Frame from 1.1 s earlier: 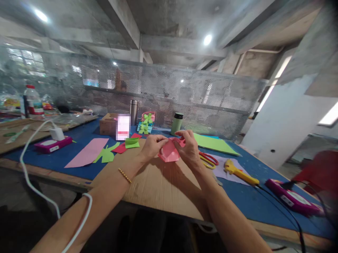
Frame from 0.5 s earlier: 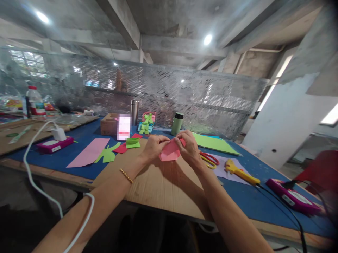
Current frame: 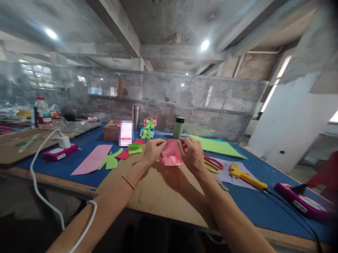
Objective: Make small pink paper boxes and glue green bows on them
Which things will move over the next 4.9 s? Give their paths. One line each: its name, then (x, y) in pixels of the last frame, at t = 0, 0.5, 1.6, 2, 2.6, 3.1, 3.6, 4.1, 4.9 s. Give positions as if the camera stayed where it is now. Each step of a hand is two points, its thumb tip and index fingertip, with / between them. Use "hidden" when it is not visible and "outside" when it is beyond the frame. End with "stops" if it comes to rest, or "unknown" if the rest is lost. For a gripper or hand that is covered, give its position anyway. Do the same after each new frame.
right hand: (179, 141)/(177, 143) (174, 142)/(175, 148) (173, 143)/(172, 146) (172, 145)/(171, 147) (173, 145)/(171, 146) (173, 145)/(172, 141) (173, 146)/(171, 144) stops

